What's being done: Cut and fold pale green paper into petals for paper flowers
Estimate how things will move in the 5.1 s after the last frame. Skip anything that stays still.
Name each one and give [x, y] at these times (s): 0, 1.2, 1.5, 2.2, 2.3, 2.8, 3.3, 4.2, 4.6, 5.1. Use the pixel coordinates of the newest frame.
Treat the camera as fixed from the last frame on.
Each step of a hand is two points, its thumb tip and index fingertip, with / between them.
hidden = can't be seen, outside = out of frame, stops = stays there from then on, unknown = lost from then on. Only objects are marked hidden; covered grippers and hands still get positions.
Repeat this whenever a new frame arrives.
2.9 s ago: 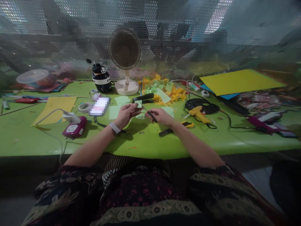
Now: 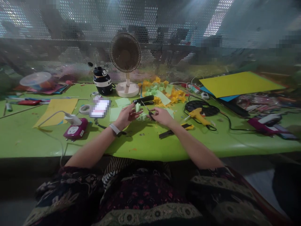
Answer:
black-handled scissors: [150, 114] [146, 119] [147, 119] [154, 116] [151, 117] stops
rounded pale green paper piece: [138, 108] [143, 112] [144, 113] [146, 120] [144, 123] [143, 129] stops
folded pale green paper piece: hidden hidden hidden hidden hidden [164, 112] [165, 112] [154, 107] [146, 113] [144, 111]
left hand: [135, 103]/[134, 106] [143, 114]/[140, 98] [141, 111]/[136, 93] [142, 120]/[143, 116] [142, 124]/[143, 120] [145, 120]/[137, 123] [144, 116]/[137, 120] [145, 110]/[147, 117] [143, 111]/[146, 112] [145, 115]/[148, 110]
right hand: [146, 116]/[149, 112] [139, 120]/[142, 121] [142, 118]/[144, 119] [153, 115]/[152, 116] [160, 106]/[159, 107] [167, 118]/[167, 116] [168, 117]/[168, 116] [155, 107]/[156, 109] [146, 115]/[146, 117] [146, 113]/[149, 115]

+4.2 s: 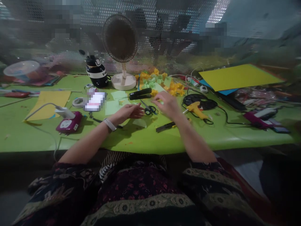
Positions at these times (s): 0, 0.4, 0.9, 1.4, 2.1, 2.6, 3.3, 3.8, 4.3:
folded pale green paper piece: [151, 100] [142, 107] [141, 105] [141, 104] [142, 107] [142, 106] [141, 108] [140, 107] [140, 110]
left hand: [142, 103]/[144, 110] [140, 105]/[143, 105] [142, 108]/[145, 103] [142, 107]/[145, 103] [141, 107]/[142, 97] [140, 106]/[137, 93] [140, 107]/[139, 98] [139, 110]/[138, 102] [139, 112]/[139, 107]
right hand: [152, 100]/[153, 103] [143, 109]/[143, 110] [142, 106]/[146, 108] [142, 107]/[146, 109] [143, 101]/[149, 106] [141, 103]/[148, 110] [139, 106]/[144, 111] [138, 108]/[143, 111] [137, 111]/[143, 113]

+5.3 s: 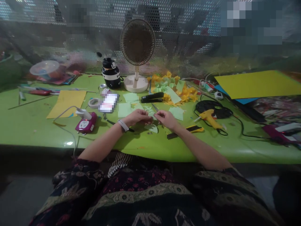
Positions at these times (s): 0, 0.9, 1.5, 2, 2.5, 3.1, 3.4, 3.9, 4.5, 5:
left hand: [153, 119]/[149, 119] [153, 117]/[150, 119] [151, 112]/[149, 113] [150, 111]/[145, 114] [150, 114]/[147, 117] [151, 116]/[150, 117] [150, 116]/[150, 117] [153, 117]/[151, 118] stops
right hand: [152, 115]/[156, 119] [151, 120]/[156, 124] [148, 112]/[154, 116] [150, 115]/[153, 116] [150, 117]/[149, 117] [151, 114]/[152, 114] [151, 114]/[153, 115] [151, 115]/[152, 115] [151, 115]/[153, 115] [151, 112]/[154, 113]

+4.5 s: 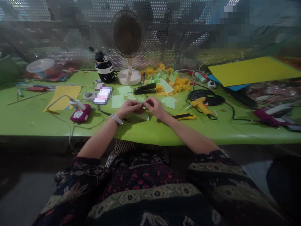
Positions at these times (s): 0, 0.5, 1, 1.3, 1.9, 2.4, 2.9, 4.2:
left hand: [145, 105]/[143, 107] [144, 105]/[143, 107] [145, 106]/[143, 108] [145, 107]/[142, 108] [145, 106]/[141, 108] [144, 106]/[141, 108] [144, 104]/[141, 106] [142, 101]/[139, 103]
right hand: [143, 103]/[145, 104] [142, 101]/[146, 103] [142, 102]/[146, 105] [143, 102]/[146, 105] [141, 102]/[145, 105] [142, 104]/[145, 106] [142, 103]/[145, 106] [155, 107]/[158, 107]

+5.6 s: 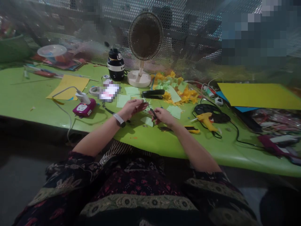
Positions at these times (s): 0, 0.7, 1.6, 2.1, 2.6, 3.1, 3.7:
right hand: [145, 112]/[152, 115] [146, 113]/[153, 115] [146, 111]/[154, 115] [146, 111]/[154, 115] [146, 110]/[154, 115] [147, 109]/[155, 113] [157, 112]/[162, 113]

